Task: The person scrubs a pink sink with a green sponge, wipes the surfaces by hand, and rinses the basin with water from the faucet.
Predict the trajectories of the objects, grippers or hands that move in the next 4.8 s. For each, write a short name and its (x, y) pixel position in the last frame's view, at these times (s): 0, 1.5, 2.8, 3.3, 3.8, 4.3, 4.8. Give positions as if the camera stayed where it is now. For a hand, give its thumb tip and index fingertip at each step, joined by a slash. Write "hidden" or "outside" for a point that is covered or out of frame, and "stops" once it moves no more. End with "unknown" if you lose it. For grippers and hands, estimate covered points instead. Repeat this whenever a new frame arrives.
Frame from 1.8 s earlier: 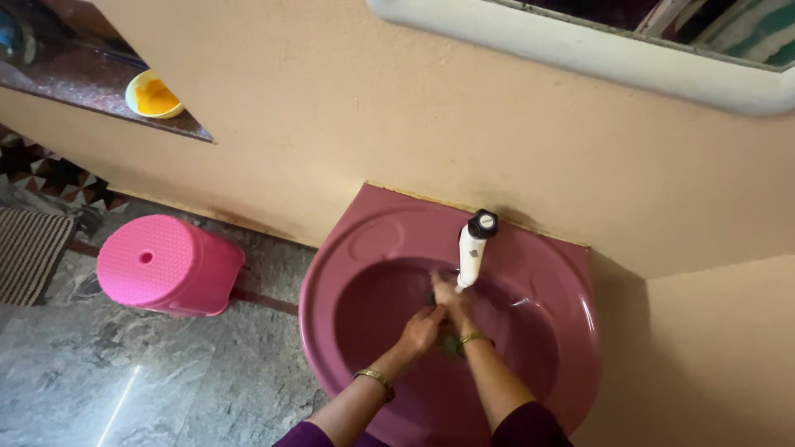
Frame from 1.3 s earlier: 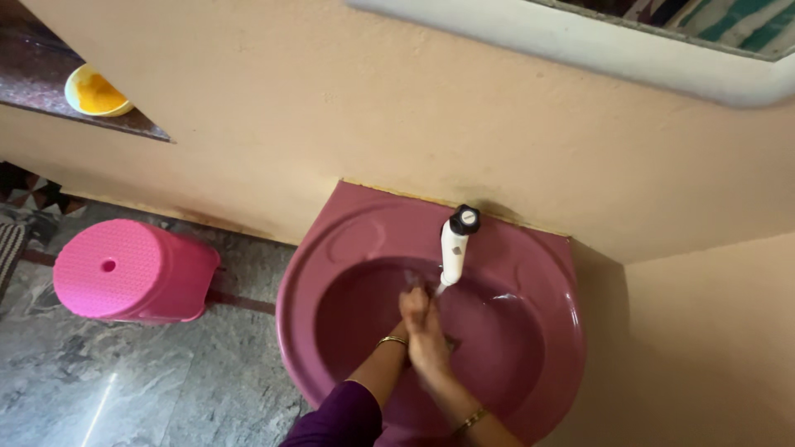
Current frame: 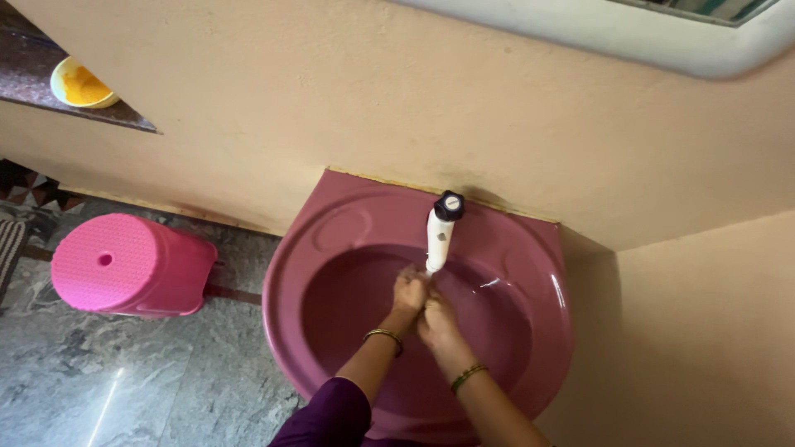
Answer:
left hand: (423, 274)/(428, 275) (432, 284)/(432, 289) (432, 242)/(434, 200) (455, 268)/(430, 247) (442, 273)/(434, 243) (451, 227)/(449, 189) (454, 221)/(446, 189)
right hand: (426, 283)/(417, 277) (449, 218)/(442, 229) (441, 223)/(440, 195) (456, 231)/(467, 210) (467, 227)/(474, 219) (441, 261)/(432, 258) (438, 259)/(428, 255)

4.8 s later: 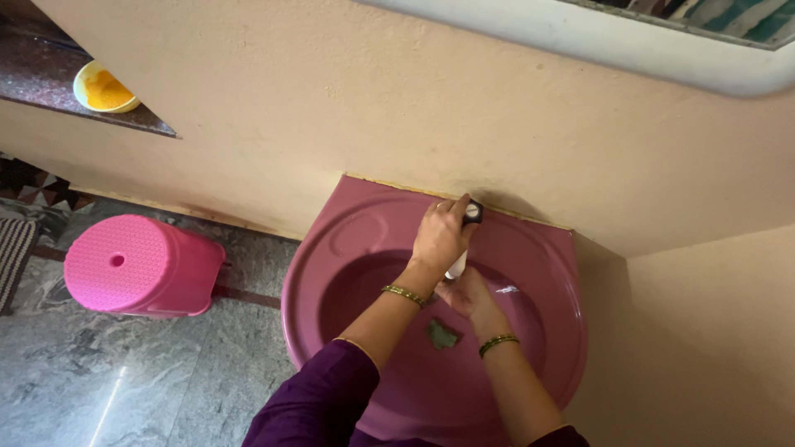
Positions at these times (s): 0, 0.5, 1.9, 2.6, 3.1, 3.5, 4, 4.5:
left hand: (473, 227)/(465, 195) (458, 253)/(453, 232) (463, 232)/(446, 207) (442, 256)/(446, 236) (419, 264)/(445, 262) (440, 284)/(442, 265) (454, 271)/(446, 257) (432, 265)/(438, 267)
right hand: (451, 263)/(441, 260) (464, 285)/(455, 290) (492, 230)/(470, 217) (455, 262)/(467, 235) (446, 269)/(450, 239) (447, 300)/(460, 273) (440, 287)/(455, 264) (452, 275)/(444, 270)

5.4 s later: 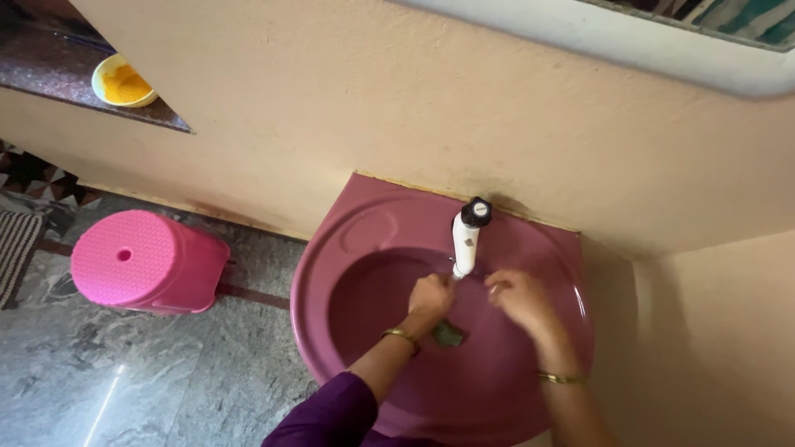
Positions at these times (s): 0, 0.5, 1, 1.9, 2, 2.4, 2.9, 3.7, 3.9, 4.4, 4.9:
left hand: (456, 283)/(446, 289) (429, 272)/(430, 269) (468, 248)/(457, 208) (397, 321)/(396, 299) (392, 321)/(395, 304) (384, 339)/(382, 315) (388, 337)/(389, 318) (391, 336)/(390, 316) (401, 324)/(402, 312) (391, 326)/(395, 313) (372, 334)/(375, 317)
right hand: (499, 295)/(490, 285) (454, 282)/(449, 280) (493, 223)/(479, 237) (486, 277)/(477, 279) (496, 250)/(483, 254) (482, 251)/(480, 226) (482, 271)/(523, 249) (438, 276)/(435, 277) (450, 275)/(445, 277) (401, 240)/(432, 218) (383, 244)/(393, 219)

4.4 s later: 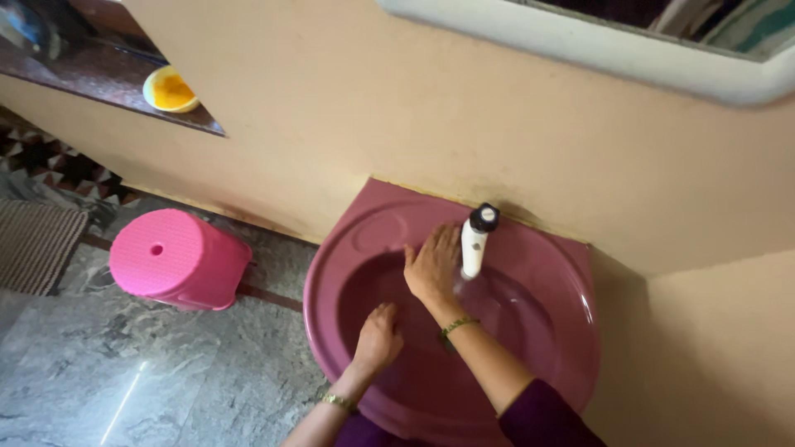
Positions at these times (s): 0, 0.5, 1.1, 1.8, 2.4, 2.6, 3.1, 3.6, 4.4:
left hand: (396, 323)/(401, 311) (376, 327)/(380, 311) (341, 312)/(352, 299) (335, 303)/(344, 295) (322, 300)/(331, 286) (322, 300)/(329, 287) (308, 285)/(311, 274) (380, 232)/(376, 194) (370, 286)/(352, 240)
right hand: (411, 240)/(442, 221) (393, 243)/(404, 220) (386, 236)/(391, 223) (375, 218)/(414, 202) (373, 206)/(390, 187) (352, 231)/(348, 219) (333, 231)/(331, 220) (478, 285)/(469, 282) (474, 282)/(469, 278)

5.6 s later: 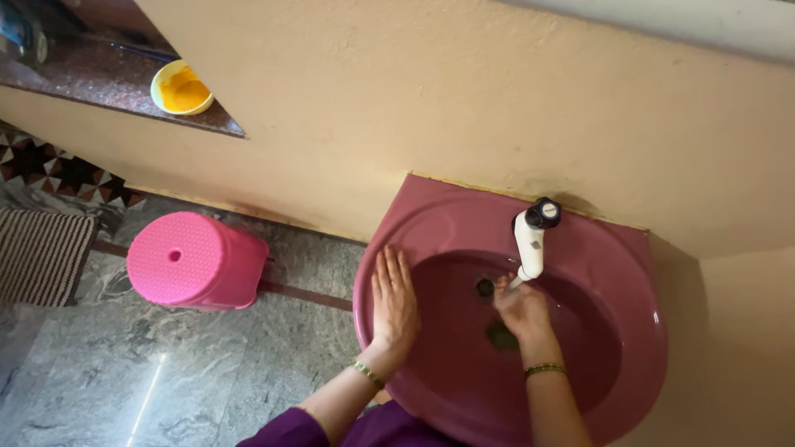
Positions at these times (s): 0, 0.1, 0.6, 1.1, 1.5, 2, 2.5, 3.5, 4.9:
left hand: (405, 291)/(399, 247) (408, 319)/(392, 272) (456, 298)/(459, 299) (530, 268)/(521, 256) (537, 272)/(526, 255) (535, 270)/(530, 252) (535, 270)/(528, 250) (437, 263)/(420, 218) (410, 243)/(409, 241)
right hand: (518, 281)/(510, 276) (515, 276)/(510, 272) (516, 253)/(519, 247) (530, 226)/(535, 198) (525, 229)/(551, 195) (536, 227)/(538, 197) (535, 231)/(535, 199) (511, 264)/(505, 264) (379, 271)/(398, 233)

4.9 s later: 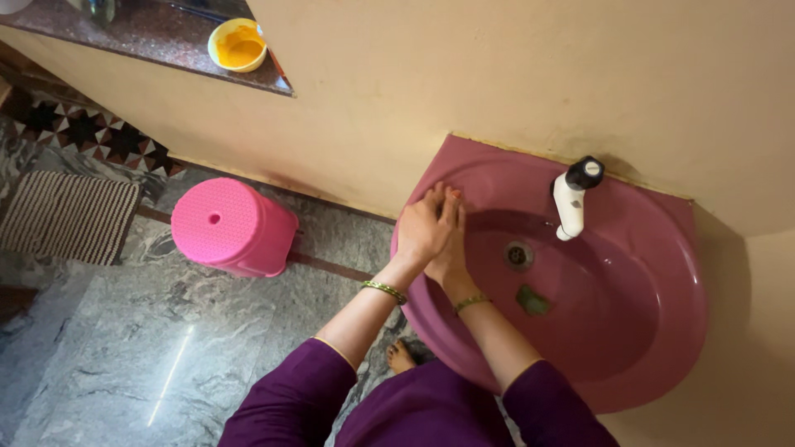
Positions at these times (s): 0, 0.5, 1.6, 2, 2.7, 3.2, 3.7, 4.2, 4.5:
left hand: (452, 193)/(448, 196) (441, 240)/(442, 244) (431, 332)/(404, 315) (390, 259)/(400, 243) (412, 198)/(422, 189) (430, 164)/(442, 165) (401, 182)/(431, 187) (402, 198)/(426, 197) (401, 297)/(413, 293)
right hand: (413, 229)/(435, 192) (523, 292)/(527, 259) (464, 280)/(454, 286) (412, 338)/(418, 284) (463, 202)/(490, 168) (452, 199)/(490, 168) (429, 197)/(433, 192) (512, 253)/(517, 249) (564, 246)/(557, 245)

